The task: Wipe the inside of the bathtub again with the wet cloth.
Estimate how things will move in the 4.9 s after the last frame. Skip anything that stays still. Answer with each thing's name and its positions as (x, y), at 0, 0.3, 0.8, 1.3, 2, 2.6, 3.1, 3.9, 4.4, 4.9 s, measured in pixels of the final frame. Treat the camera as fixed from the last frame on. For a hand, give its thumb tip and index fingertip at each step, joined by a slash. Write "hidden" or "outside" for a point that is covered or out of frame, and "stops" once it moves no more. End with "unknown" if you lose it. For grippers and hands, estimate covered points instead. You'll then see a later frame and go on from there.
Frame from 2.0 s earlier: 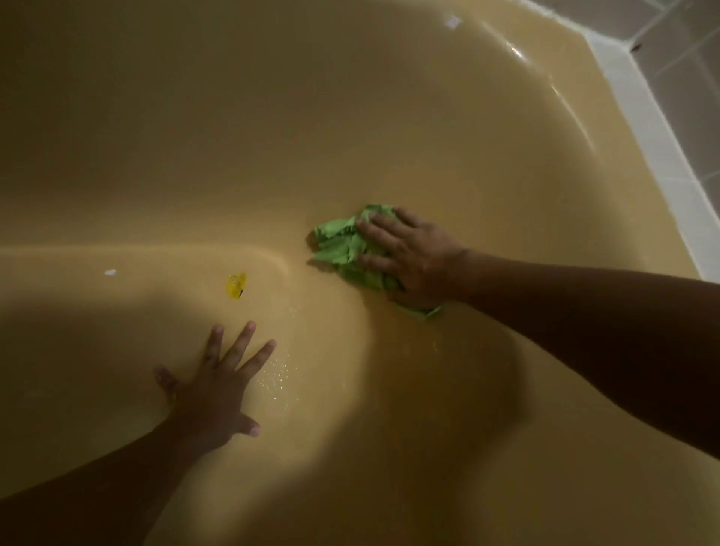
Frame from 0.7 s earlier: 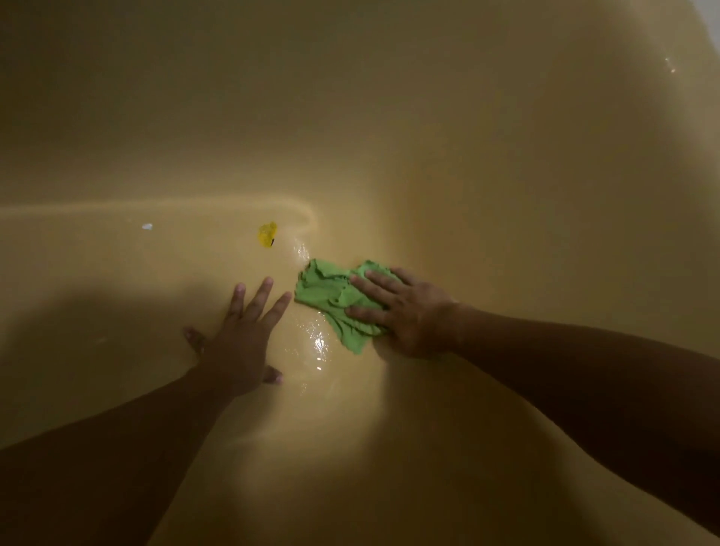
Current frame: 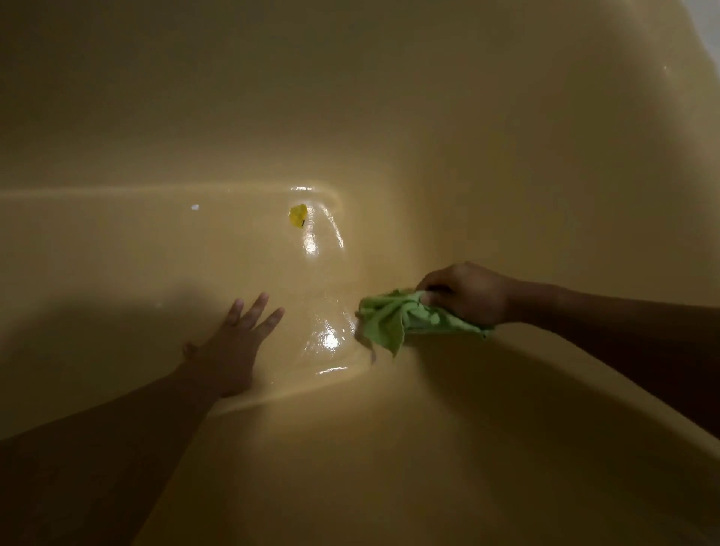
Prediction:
green cleaning cloth: (411, 317) (377, 312) (397, 298) (362, 251) (334, 241) (344, 105) (302, 297) (273, 286) (273, 281) (282, 242)
left hand: (247, 373)/(282, 308) (280, 353)/(284, 302) (339, 267)/(344, 267) (328, 246)/(300, 194) (203, 176)/(231, 170) (158, 59)/(104, 11) (157, 357)/(135, 327) (163, 258)/(157, 261) (178, 253)/(168, 253) (230, 223)/(225, 222)
right hand: (422, 296)/(415, 298) (402, 307)/(397, 303) (409, 297)/(414, 278) (437, 237)/(440, 234) (423, 217)/(419, 207) (591, 75)/(566, 63) (450, 290)/(433, 296) (374, 232)/(361, 215) (356, 247)/(354, 238) (329, 216)/(333, 228)

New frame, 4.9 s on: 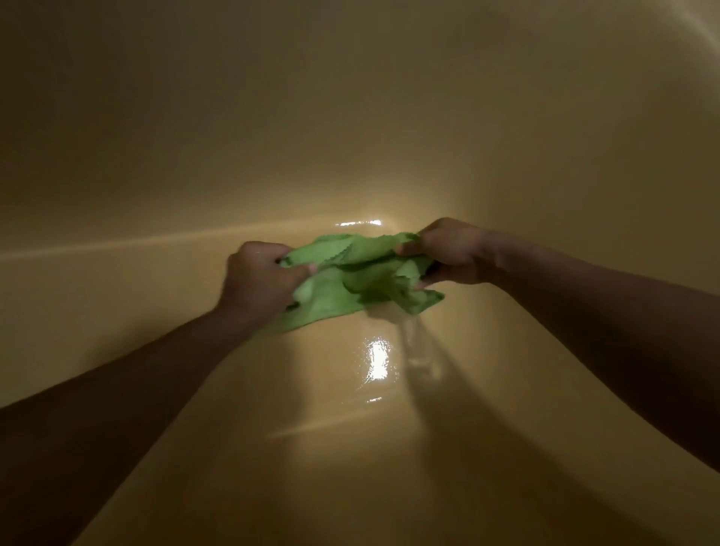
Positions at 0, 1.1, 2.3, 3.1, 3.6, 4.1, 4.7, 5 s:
green cleaning cloth: (354, 277) (447, 276) (407, 256) (371, 236) (318, 318) (427, 328) (320, 251) (247, 295)
left hand: (312, 263)/(307, 262) (397, 272)/(393, 252) (379, 299)/(382, 273) (210, 396)/(184, 330) (213, 399)/(187, 325) (213, 402)/(189, 327) (207, 400)/(184, 324) (170, 417)/(151, 334)
right hand: (396, 251)/(398, 260) (476, 273)/(491, 268) (420, 268)/(415, 238) (336, 255)/(355, 218) (310, 355)/(294, 318) (419, 361)/(407, 319) (292, 268)/(317, 224) (241, 318)/(231, 286)

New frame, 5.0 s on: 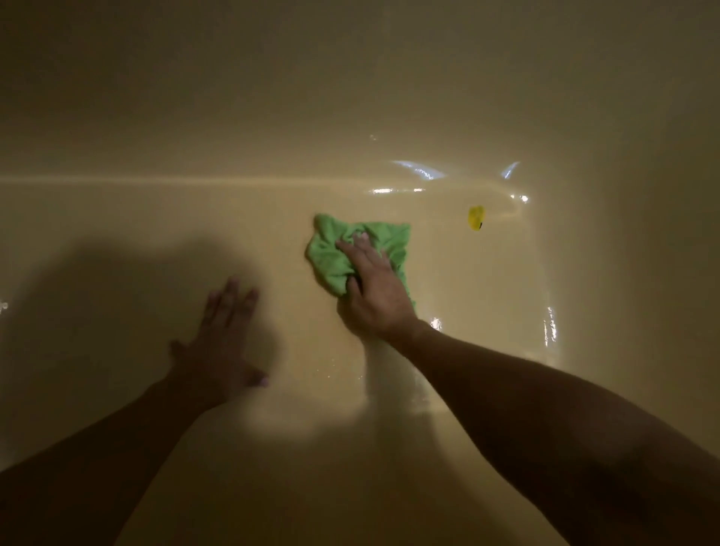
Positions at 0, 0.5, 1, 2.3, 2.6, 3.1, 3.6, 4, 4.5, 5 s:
green cleaning cloth: (360, 257) (480, 326) (399, 222) (381, 229) (326, 300) (353, 331) (151, 310) (166, 229) (198, 320) (251, 204)
left hand: (269, 380)/(250, 287) (251, 396)/(234, 299) (229, 387)/(208, 286) (180, 385)/(163, 287) (151, 399)/(139, 297) (42, 450)/(61, 338) (10, 450)/(1, 334) outside outside outside
right hand: (353, 282)/(342, 244) (481, 322)/(480, 291) (375, 230)/(381, 189) (345, 240)/(357, 199) (320, 328)/(299, 296) (325, 343)/(335, 296) (108, 325)/(129, 270) (138, 245)/(161, 196) (209, 352)/(192, 309) (232, 231)/(241, 178)

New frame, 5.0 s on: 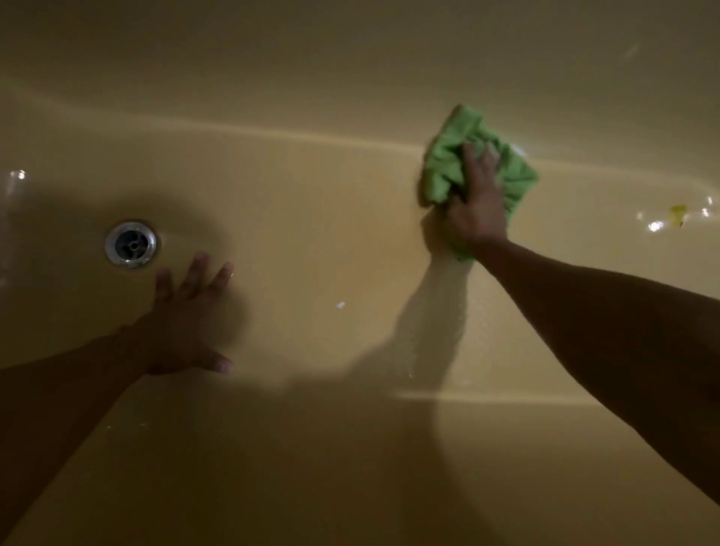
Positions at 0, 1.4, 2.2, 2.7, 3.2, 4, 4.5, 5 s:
green cleaning cloth: (475, 178) (428, 280) (343, 300) (280, 263) (251, 247) (239, 295) (274, 171) (81, 246)
left hand: (234, 375)/(224, 265) (203, 379)/(147, 280) (155, 376)/(133, 272) (104, 417)/(113, 316) (105, 419)/(116, 313) (97, 415)/(113, 306) (102, 407)/(117, 296) (1, 426)/(86, 353)
right hand: (453, 203)/(462, 151) (438, 308)/(401, 273) (358, 330)/(315, 306) (270, 292)/(242, 251) (247, 270)/(230, 229) (256, 318)/(205, 306) (264, 194)/(240, 146) (105, 279)/(34, 258)

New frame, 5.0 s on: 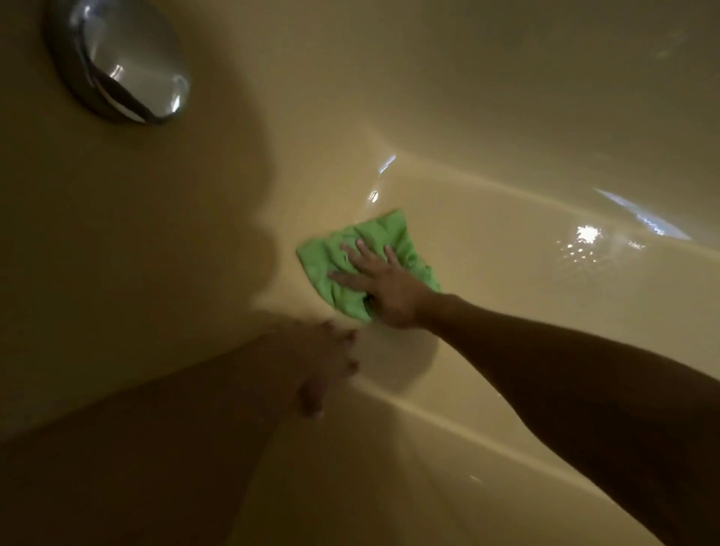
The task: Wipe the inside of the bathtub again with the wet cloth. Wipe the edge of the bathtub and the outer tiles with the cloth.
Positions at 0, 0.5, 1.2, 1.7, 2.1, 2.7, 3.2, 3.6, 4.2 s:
green cleaning cloth: (367, 265) (492, 367) (413, 283) (380, 396) outside outside hidden hidden hidden
left hand: (313, 406)/(356, 358) (314, 405)/(330, 352) (304, 410)/(329, 365) (280, 439)/(299, 398) (373, 470)/(374, 425) outside unknown
right hand: (374, 297)/(333, 266) (483, 409)/(460, 355) (389, 315)/(377, 268) (391, 433)/(349, 398) outside/(518, 545) outside unknown

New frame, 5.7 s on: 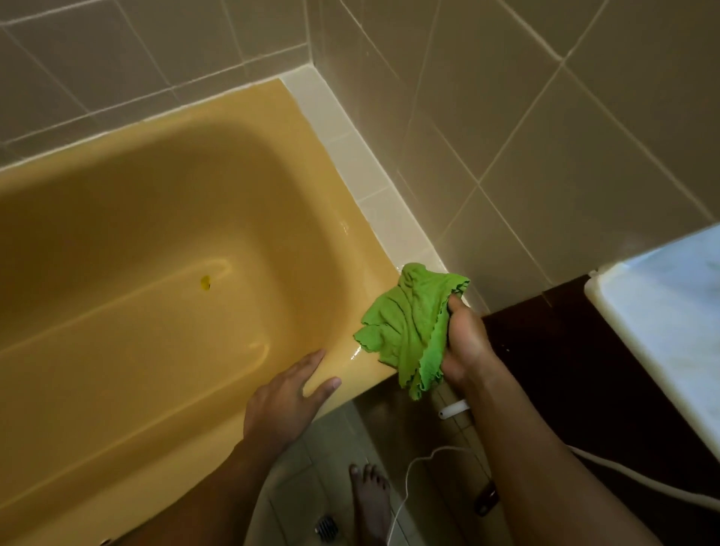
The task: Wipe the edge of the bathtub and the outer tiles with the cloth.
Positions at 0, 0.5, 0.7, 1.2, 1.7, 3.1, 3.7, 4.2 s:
green cleaning cloth: (412, 326) (420, 321) (410, 316) (414, 312) (419, 314) (410, 297) (376, 218) (348, 173)
left hand: (334, 375)/(318, 342) (341, 369)/(329, 346) (349, 362)/(334, 338) (351, 353)/(341, 327) (359, 352)/(344, 321) (346, 258)/(322, 230) (311, 145)/(295, 122) (201, 138)/(221, 111)
right hand: (444, 291)/(414, 300) (433, 310)/(455, 296) (430, 298)/(443, 269) (370, 302)/(401, 262) (388, 297)/(412, 268) (382, 278)/(405, 251) (341, 204)/(358, 178) (314, 159)/(331, 135)

